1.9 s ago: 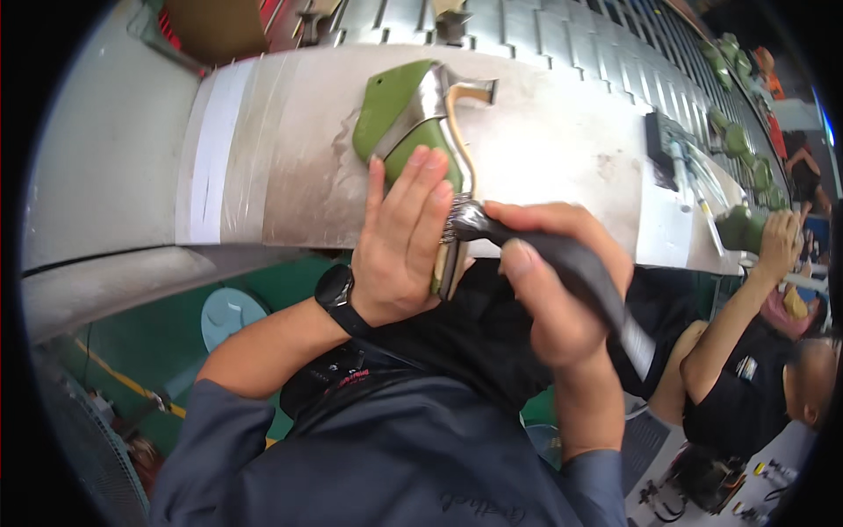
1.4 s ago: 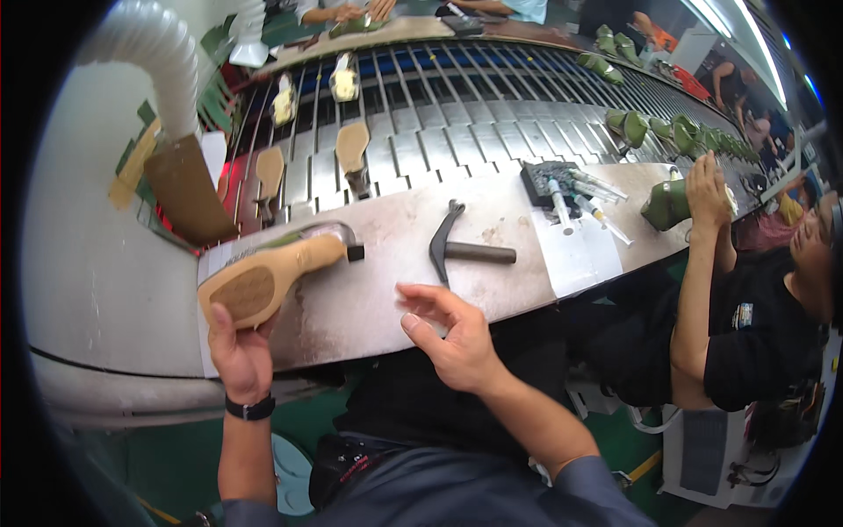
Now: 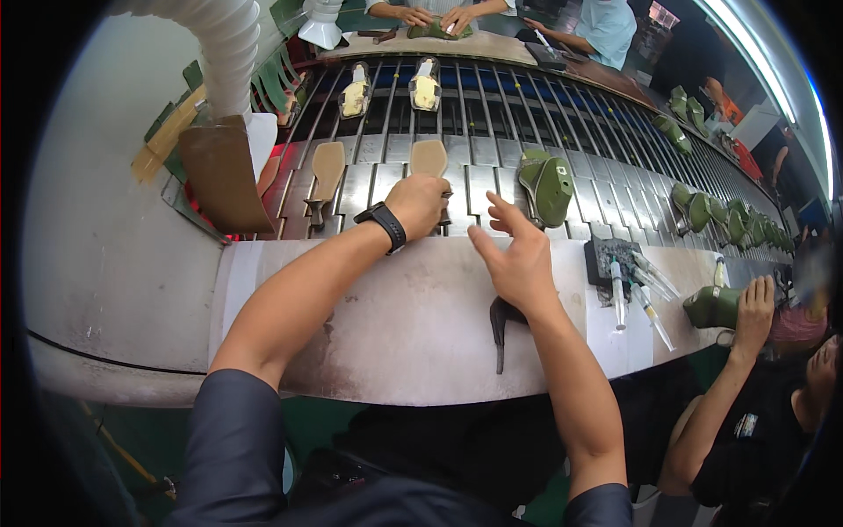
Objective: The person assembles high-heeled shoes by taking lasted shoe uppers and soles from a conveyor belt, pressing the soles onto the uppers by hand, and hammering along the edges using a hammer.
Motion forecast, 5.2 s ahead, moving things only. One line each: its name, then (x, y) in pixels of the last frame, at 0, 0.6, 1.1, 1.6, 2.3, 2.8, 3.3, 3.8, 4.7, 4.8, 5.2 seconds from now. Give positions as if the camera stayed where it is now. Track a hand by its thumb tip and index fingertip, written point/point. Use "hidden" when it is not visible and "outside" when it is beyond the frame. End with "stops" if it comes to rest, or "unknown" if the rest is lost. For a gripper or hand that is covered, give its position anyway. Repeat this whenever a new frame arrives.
shoe upper on green last: (424, 87) (439, 84) (429, 89) (339, 245) (340, 306) (314, 328) (371, 389) (386, 386) (355, 369) (352, 398) (269, 445)
tan sole with heel: (427, 166) (482, 196) (471, 198) (440, 272) (489, 262) (483, 261) (491, 282) (491, 283) (493, 431) (475, 459) (422, 419)
left hand: (443, 199)/(442, 192) (452, 117)/(423, 93) (435, 111)/(401, 85) (326, 306)/(282, 239) (328, 345)/(291, 310) (310, 370)/(290, 345) (402, 444)/(396, 427) (402, 434)/(399, 413) (368, 293)/(394, 212) (376, 321)/(406, 223) (286, 370)/(417, 300)
right hand: (478, 225)/(494, 193) (475, 230)/(473, 227) (467, 237)/(461, 220) (419, 332)/(458, 282) (490, 267)/(482, 296) (474, 280)/(481, 312) (484, 359)/(509, 330) (480, 353)/(505, 333) (488, 434)/(472, 421) (469, 468)/(452, 439) (424, 431)/(394, 416)

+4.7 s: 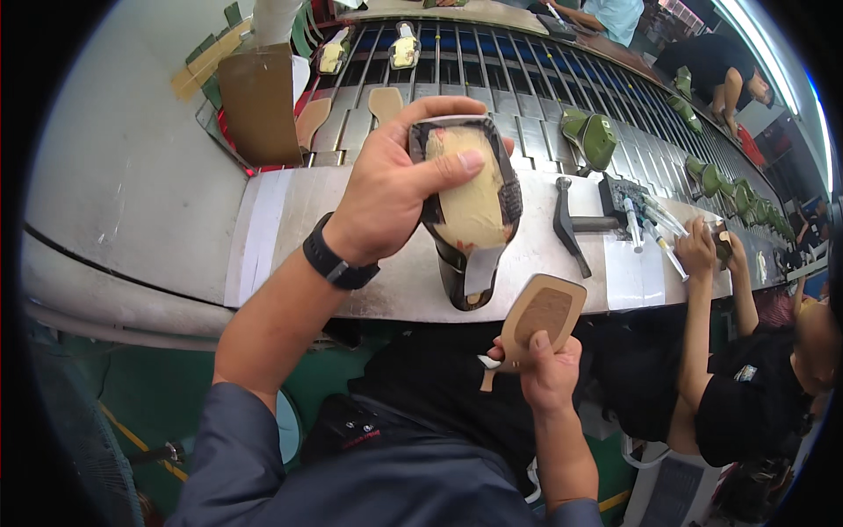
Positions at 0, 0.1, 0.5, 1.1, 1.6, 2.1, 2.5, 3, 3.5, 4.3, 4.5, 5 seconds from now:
shoe upper on green last: (468, 204) (474, 217) (438, 234) (436, 227) (436, 224) (438, 206) (451, 229) (455, 230) (390, 252) (379, 235) (432, 242) (397, 268)
tan sole with heel: (537, 323) (534, 333) (503, 270) (491, 267) (488, 267) (486, 272) (514, 224) (518, 223) (414, 301) (349, 270) (401, 288) (429, 273)
left hand: (476, 152)/(486, 107) (487, 166)/(499, 111) (459, 156)/(517, 151) (505, 270)/(525, 182) (505, 272)/(524, 185) (471, 201)/(525, 179) (463, 96)/(532, 120) (485, 177)/(515, 125) (396, 228)/(385, 218) (366, 212)/(343, 200) (387, 146)/(431, 198) (390, 167)/(403, 185)
right hand: (534, 324)/(517, 317) (531, 339)/(509, 320) (510, 274)/(475, 275) (506, 288)/(469, 284) (504, 286)/(467, 286) (501, 283)/(463, 287) (539, 208)/(497, 213) (550, 210)/(508, 219) (415, 327)/(419, 337) (392, 291)/(428, 281) (419, 277)/(448, 173) (466, 336)/(472, 315)

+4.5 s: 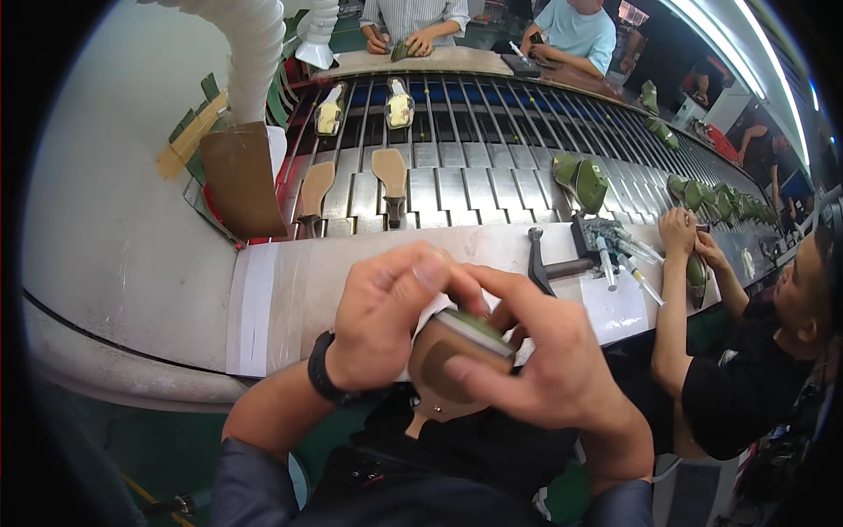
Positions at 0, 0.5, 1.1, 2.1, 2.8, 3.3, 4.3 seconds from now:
shoe upper on green last: (472, 332) (418, 333) (403, 322) (419, 336) (431, 338) (431, 337) (417, 338)
tan sole with heel: (450, 372) (447, 334) (419, 336) (443, 340) (457, 343) (454, 345) (424, 363)
left hand: (430, 257)/(466, 294) (403, 241)/(414, 256) (367, 224)/(435, 267) (444, 244)/(449, 253) (447, 230)/(464, 253) (444, 231)/(464, 250) (404, 365)/(391, 342)
right hand: (460, 358)/(475, 268) (485, 385)/(487, 365) (452, 323)/(435, 297) (446, 291)/(456, 271) (433, 298)/(445, 284) (440, 320)/(453, 291) (438, 354)/(446, 349)

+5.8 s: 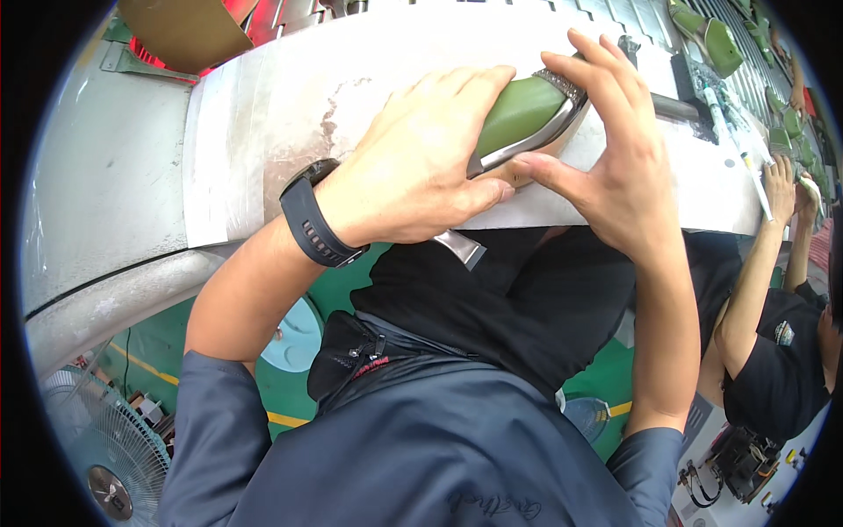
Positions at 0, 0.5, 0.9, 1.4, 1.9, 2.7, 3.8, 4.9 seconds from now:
black cobbler's hammer: (659, 104) (632, 94) (620, 119) (684, 138) (686, 143) (592, 244) (617, 173) (659, 295)
shoe upper on green last: (494, 132) (509, 132) (517, 128) (530, 133) (537, 126) (524, 140) (471, 140) (467, 124)
tan sole with heel: (516, 169) (546, 148) (549, 143) (553, 153) (551, 153) (524, 194) (496, 159) (523, 137)
left hand: (499, 170)/(520, 65) (531, 160)/(550, 48) (534, 163)/(577, 54) (531, 166)/(587, 57) (526, 178)/(564, 46) (530, 169)/(568, 47) (568, 109)/(530, 66) (532, 238)/(517, 122)
right hand: (529, 153)/(550, 46) (652, 113)/(655, 75) (647, 127)/(626, 81) (652, 123)/(632, 99) (647, 117)/(633, 102) (545, 207)/(573, 168) (561, 162)/(546, 141) (598, 290)/(601, 243)

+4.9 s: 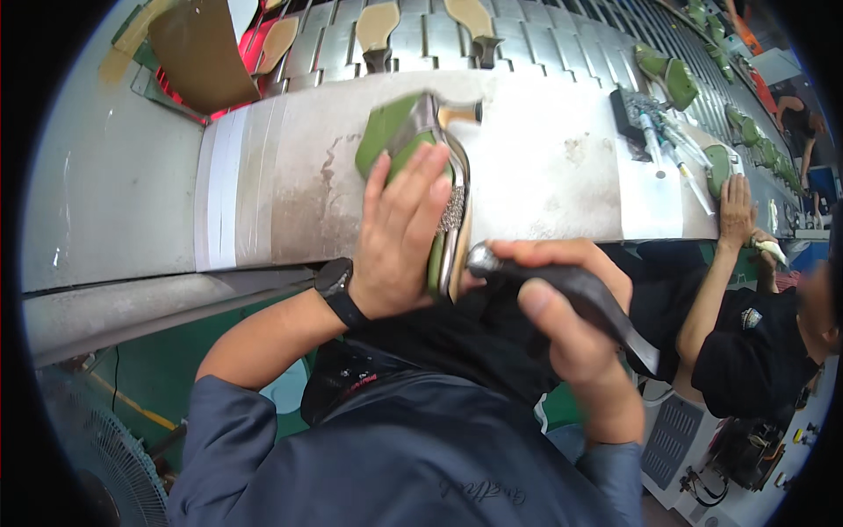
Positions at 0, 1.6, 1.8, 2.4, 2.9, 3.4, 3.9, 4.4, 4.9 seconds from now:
black cobbler's hammer: (573, 287) (552, 208) (546, 145) (516, 109) (511, 94) (548, 214) (536, 147) stops
shoe upper on green last: (421, 178) (418, 174) (419, 169) (433, 178) (417, 169) (411, 167) (360, 108) (609, 31) (596, 39)
tan sole with heel: (462, 184) (466, 181) (468, 180) (498, 197) (470, 189) (458, 174) (353, 146) (593, 43) hidden
tan sole with heel: (377, 33) (377, 33) (377, 33) (377, 33) (377, 33) (377, 33) (377, 33) (377, 33) (410, 16)
left hand: (477, 261)/(453, 175) (460, 263)/(440, 208) (450, 249)/(448, 212) (463, 281)/(464, 234) (450, 246)/(449, 212) (463, 251)/(445, 195) (213, 176)/(273, 125) (404, 173)/(407, 150) (421, 50)/(417, 42)
right hand: (523, 289)/(521, 254) (526, 209)/(515, 186) (520, 148)/(503, 145) (493, 106)/(492, 112) (475, 108)/(473, 121) (524, 200)/(527, 175) (545, 179)/(514, 159) (634, 36)/(628, 35) (566, 37)/(589, 29)

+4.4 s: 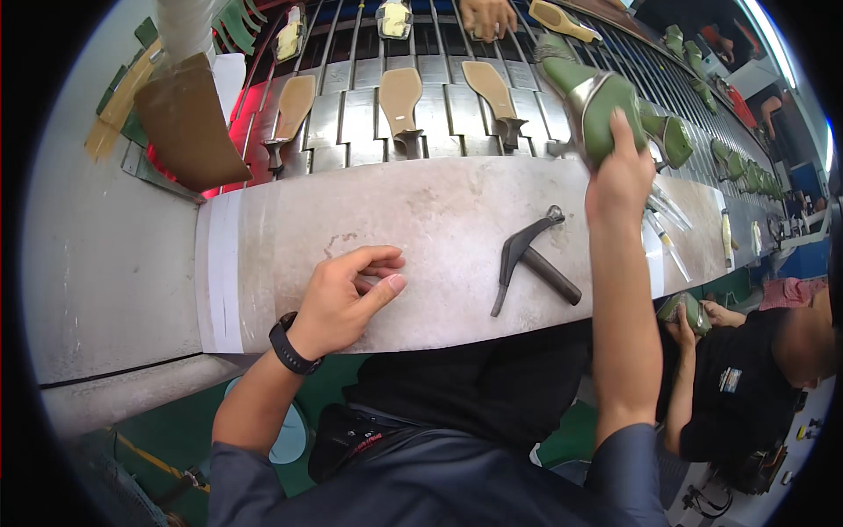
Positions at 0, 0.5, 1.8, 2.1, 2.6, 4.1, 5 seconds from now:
shoe upper on green last: (394, 17) (394, 17) (387, 22) (347, 81) (320, 248) (344, 330) (261, 437)
tan sole with heel: (400, 105) (392, 100) (469, 99) (475, 129) (520, 194) (427, 207) (509, 368)
left hand: (393, 276)/(394, 248) (404, 133)/(400, 122) (395, 46)/(353, 19) (343, 138)/(296, 86) (310, 302)/(264, 264) (377, 383)/(388, 371) (398, 378)/(382, 344)
right hand: (619, 110)/(612, 104) (550, 112)/(572, 99) (464, 146)/(457, 137) (455, 151)/(452, 143) (501, 234)/(537, 193) (472, 263)/(481, 239) (512, 366)/(491, 352)

